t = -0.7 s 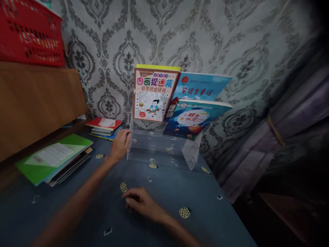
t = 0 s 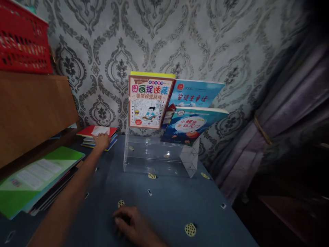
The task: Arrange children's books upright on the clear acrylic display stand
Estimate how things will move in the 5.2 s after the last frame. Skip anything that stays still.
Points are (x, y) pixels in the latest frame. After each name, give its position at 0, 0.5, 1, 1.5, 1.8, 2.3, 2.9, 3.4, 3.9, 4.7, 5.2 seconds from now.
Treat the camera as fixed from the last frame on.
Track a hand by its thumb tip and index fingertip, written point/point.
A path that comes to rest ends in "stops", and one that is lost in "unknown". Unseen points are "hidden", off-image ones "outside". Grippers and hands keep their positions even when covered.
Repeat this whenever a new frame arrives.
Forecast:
red hidden-pictures book: (97, 131) (97, 135) (91, 167) outside outside outside outside outside outside outside outside
left hand: (111, 138)/(108, 136) (106, 142)/(104, 143) (92, 181)/(94, 180) outside/(146, 239) (130, 237)/(132, 214) (116, 239)/(115, 211) (104, 240)/(103, 214) outside outside outside outside
right hand: (111, 221)/(109, 220) (111, 220)/(109, 220) (128, 195)/(119, 194) (144, 216)/(143, 198) (135, 224)/(131, 207) (131, 225)/(134, 201) (142, 234)/(145, 206) outside outside outside outside

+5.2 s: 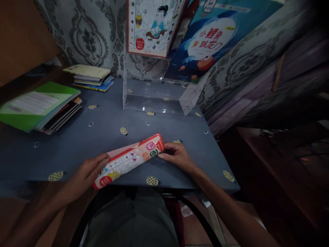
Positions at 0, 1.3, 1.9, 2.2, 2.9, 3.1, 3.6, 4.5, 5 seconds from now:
red hidden-pictures book: (130, 161) (135, 149) (135, 150) (135, 148) (136, 145) (135, 148) stops
left hand: (109, 161)/(111, 165) (118, 129)/(121, 123) (121, 129)/(123, 123) (138, 137)/(146, 132) (145, 168)/(158, 164) (130, 146)/(134, 138) (119, 133)/(121, 125) (120, 136)/(123, 130) (125, 129)/(126, 128)
right hand: (157, 154)/(155, 151) (127, 131)/(121, 125) (146, 125)/(141, 119) (148, 122)/(144, 116) (144, 129)/(142, 119) (144, 129)/(142, 120) (125, 170)/(112, 167) (149, 146)/(144, 139) (147, 132)/(143, 125)

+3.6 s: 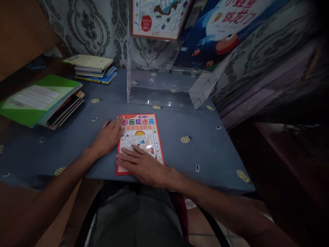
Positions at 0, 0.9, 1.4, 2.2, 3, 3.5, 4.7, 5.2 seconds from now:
red hidden-pictures book: (139, 143) (140, 144) (140, 145) (141, 141) (141, 143) (148, 123) (146, 117) (156, 118)
left hand: (123, 129)/(125, 120) (124, 132)/(127, 126) (130, 124)/(131, 124) (150, 162)/(160, 163) (134, 132)/(134, 131) (128, 109)/(130, 115) unknown
right hand: (130, 168)/(117, 164) (156, 143)/(150, 135) (152, 128)/(148, 120) (154, 128)/(150, 120) (151, 143)/(151, 130) (166, 118)/(159, 115) (173, 118)/(152, 115) (183, 117)/(163, 109)

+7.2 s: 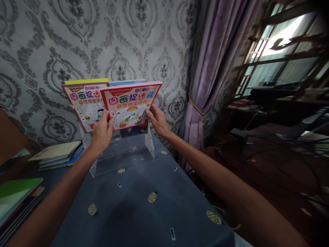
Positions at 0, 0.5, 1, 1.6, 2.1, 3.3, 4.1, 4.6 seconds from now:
red hidden-pictures book: (131, 107) (132, 108) (134, 112) (130, 114) (129, 113) (133, 118) stops
left hand: (113, 117)/(112, 120) (117, 117)/(115, 120) (119, 119)/(119, 121) (117, 121)/(118, 121) (116, 121)/(117, 122) (119, 124)/(119, 122) stops
right hand: (146, 109)/(142, 107) (147, 110)/(144, 106) (147, 112)/(144, 109) (145, 113)/(145, 115) (145, 114)/(145, 117) (147, 119)/(145, 117) (147, 118)/(144, 115) (147, 117)/(144, 114)

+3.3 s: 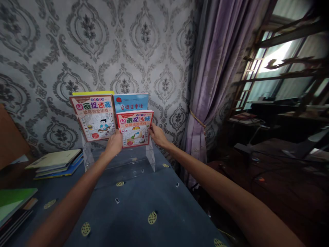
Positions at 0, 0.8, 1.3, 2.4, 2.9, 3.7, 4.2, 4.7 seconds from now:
left hand: (121, 134)/(121, 132) (121, 134)/(121, 132) (121, 134)/(121, 132) (119, 127)/(120, 133) (121, 126)/(121, 132) (121, 124)/(122, 130) (121, 122)/(123, 127) (120, 122)/(123, 126)
right hand: (149, 130)/(147, 129) (148, 129)/(145, 126) (149, 128)/(145, 125) (146, 121)/(144, 123) (146, 121)/(144, 122) (147, 119)/(144, 120) (148, 113)/(146, 119) (147, 113)/(145, 118)

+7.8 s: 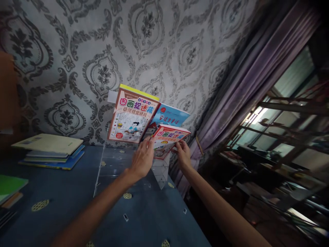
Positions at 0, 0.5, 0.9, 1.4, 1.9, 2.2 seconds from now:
cream-colored thin book: (49, 144) (49, 144) (49, 144) (52, 142) (54, 142) (57, 151)
left hand: (150, 151)/(157, 139) (150, 150)/(154, 140) (110, 148)/(115, 143) (72, 155)/(68, 147) (70, 154)/(67, 152) (54, 169)/(59, 163)
right hand: (175, 141)/(175, 141) (172, 140)/(174, 140) (173, 144)/(173, 142) (157, 180)/(156, 172) (125, 206)/(117, 203) (123, 208)/(115, 207)

